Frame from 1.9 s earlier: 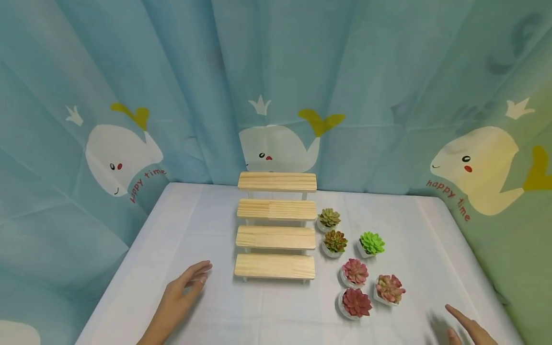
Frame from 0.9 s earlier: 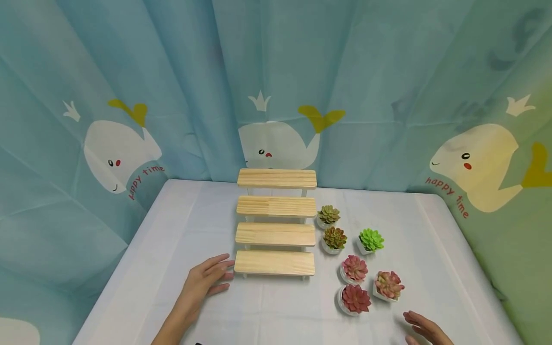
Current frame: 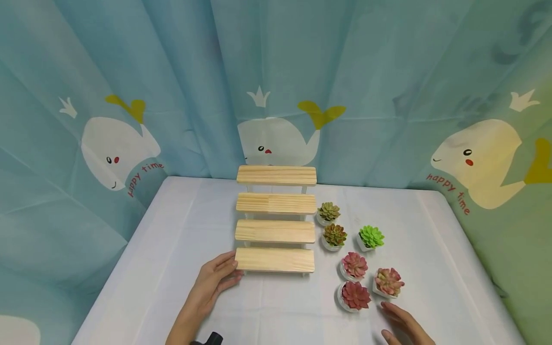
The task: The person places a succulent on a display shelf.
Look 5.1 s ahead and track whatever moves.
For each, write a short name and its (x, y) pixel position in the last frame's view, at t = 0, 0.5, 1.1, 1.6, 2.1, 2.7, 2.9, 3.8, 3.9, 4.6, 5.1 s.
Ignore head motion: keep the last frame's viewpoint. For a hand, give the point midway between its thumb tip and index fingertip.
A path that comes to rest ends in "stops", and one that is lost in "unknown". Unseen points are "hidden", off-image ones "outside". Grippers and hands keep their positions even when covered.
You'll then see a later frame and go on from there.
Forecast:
dark red succulent in round white pot: (354, 297) (354, 297) (354, 297) (354, 297) (353, 296) (351, 297) (349, 295) (335, 277) (333, 274) (327, 247) (325, 223)
right hand: (381, 315) (366, 309) (358, 306) (355, 301) (353, 301) (353, 302) (349, 300) (332, 280) (331, 278) (327, 250) (326, 229)

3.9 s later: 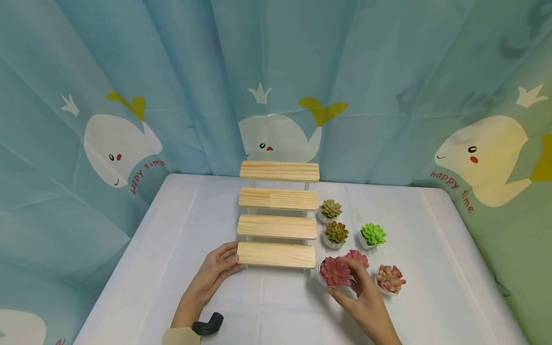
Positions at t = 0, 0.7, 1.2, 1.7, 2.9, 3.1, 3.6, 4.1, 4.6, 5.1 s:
dark red succulent in round white pot: (334, 272) (328, 245) (326, 221) (326, 199) (311, 158) (309, 159) stops
right hand: (332, 275) (327, 248) (327, 227) (326, 203) (313, 162) (310, 163) (308, 163) (308, 165) (308, 165) (316, 169)

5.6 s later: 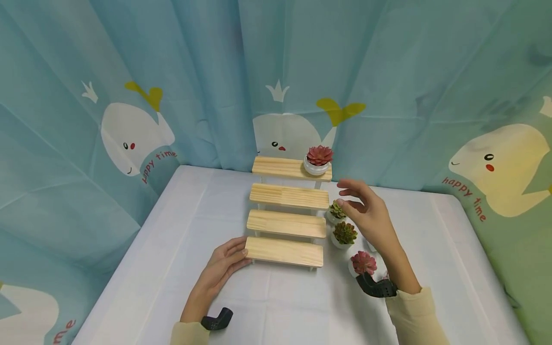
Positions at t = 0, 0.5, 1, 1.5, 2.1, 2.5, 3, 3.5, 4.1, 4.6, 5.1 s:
pink-green succulent in square white pot: (393, 285) (393, 285) (393, 285) (393, 285) (393, 285) (393, 285) (401, 282) (403, 283) (408, 282) (410, 268) (393, 247)
right hand: (339, 191) (357, 222) (393, 247) (412, 266) (405, 279) (398, 282) (396, 286) (397, 287) (400, 283) (398, 271) (378, 250)

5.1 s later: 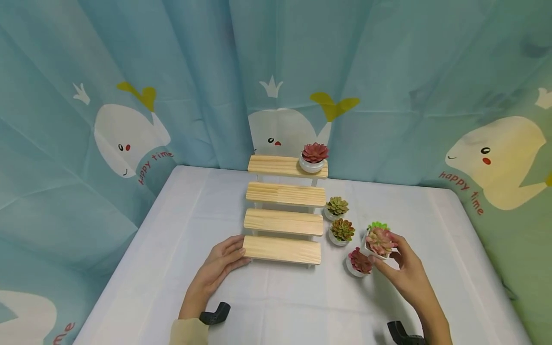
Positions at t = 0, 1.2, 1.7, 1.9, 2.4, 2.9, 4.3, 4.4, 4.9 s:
pink-green succulent in square white pot: (379, 243) (329, 196) (322, 184) (321, 180) (317, 180) stops
right hand: (375, 246) (329, 197) (323, 185) (323, 182) (319, 181) (319, 180) (324, 181) (326, 182) (335, 195)

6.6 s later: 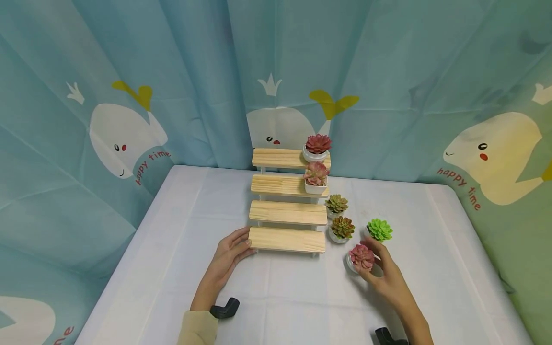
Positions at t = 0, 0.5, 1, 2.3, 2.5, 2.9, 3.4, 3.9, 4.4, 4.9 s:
pink succulent in round white pot: (361, 259) (361, 259) (361, 259) (340, 232) (333, 223) (322, 211) (317, 209) stops
right hand: (361, 254) (360, 258) (358, 260) (337, 233) (329, 226) (319, 214) stops

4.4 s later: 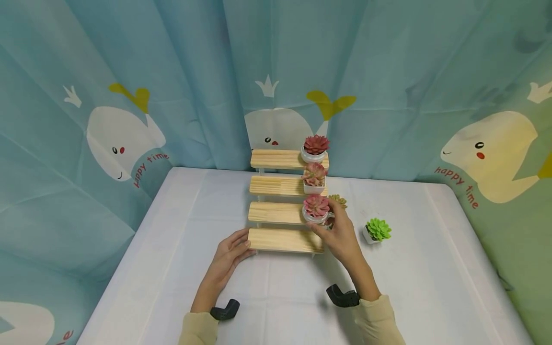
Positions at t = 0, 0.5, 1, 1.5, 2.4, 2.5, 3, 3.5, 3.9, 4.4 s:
right hand: (315, 212) (315, 212) (321, 216) (338, 223) (347, 232) (347, 232) (344, 232) stops

